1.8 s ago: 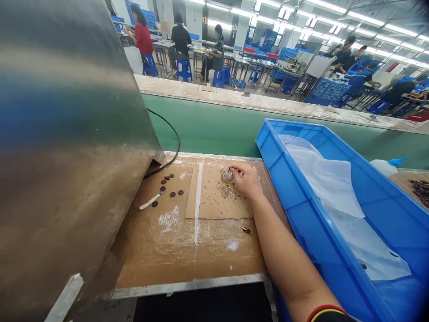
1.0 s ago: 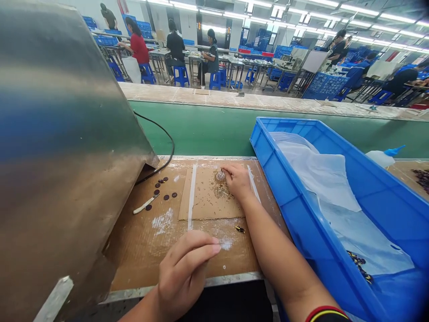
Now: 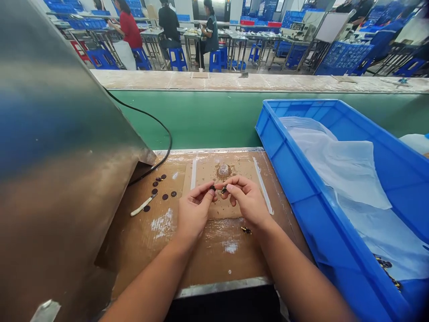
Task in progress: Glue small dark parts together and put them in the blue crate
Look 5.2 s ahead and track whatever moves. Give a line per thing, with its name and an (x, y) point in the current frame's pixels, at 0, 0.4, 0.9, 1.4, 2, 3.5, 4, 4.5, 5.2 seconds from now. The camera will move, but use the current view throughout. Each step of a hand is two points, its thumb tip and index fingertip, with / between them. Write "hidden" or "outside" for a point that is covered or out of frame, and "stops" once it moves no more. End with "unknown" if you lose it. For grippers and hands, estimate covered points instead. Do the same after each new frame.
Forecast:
small black and gold clasp: (224, 190) (221, 192) (230, 194) (218, 186) (211, 189) (213, 190) (213, 191) stops
left hand: (217, 190)/(214, 183) (210, 188)/(210, 182) (208, 186)/(209, 188) (211, 189)/(210, 186) (205, 188)/(203, 187) (210, 197)/(211, 188) (209, 199)/(212, 190) stops
right hand: (227, 186)/(224, 187) (223, 188)/(220, 190) (230, 188)/(229, 189) (222, 189)/(220, 182) (216, 196)/(213, 189) (220, 198)/(215, 194) (221, 201)/(214, 198) (218, 204)/(213, 200) (219, 204)/(212, 202)

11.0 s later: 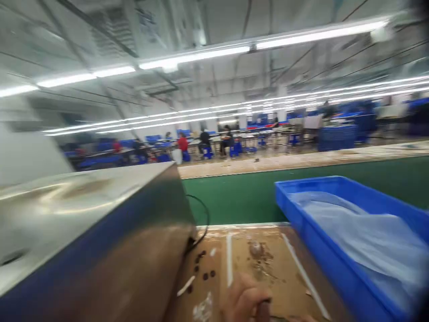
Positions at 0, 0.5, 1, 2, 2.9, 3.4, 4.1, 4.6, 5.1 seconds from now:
small black and gold clasp: hidden hidden (262, 231) (253, 241) (254, 238) (246, 255) (245, 255) (241, 256) (243, 258)

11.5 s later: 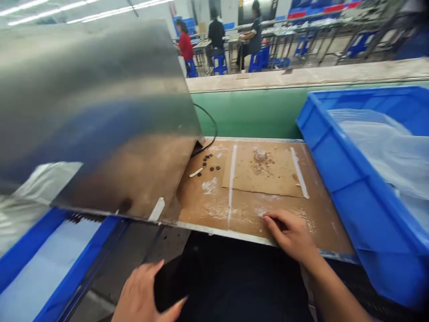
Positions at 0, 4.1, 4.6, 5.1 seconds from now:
handful of black and gold clasps: hidden (391, 204) (317, 206) (279, 207)
right hand: (267, 221)/(264, 220) (356, 182)/(369, 197) (244, 210)/(250, 205) (298, 211)/(295, 198)

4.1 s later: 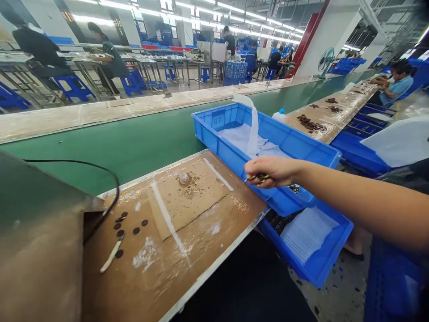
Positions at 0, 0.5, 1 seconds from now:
handful of black and gold clasps: (261, 177) (240, 198) (222, 215)
right hand: (245, 173)/(254, 177) (200, 242)/(202, 231) (234, 206)/(227, 198)

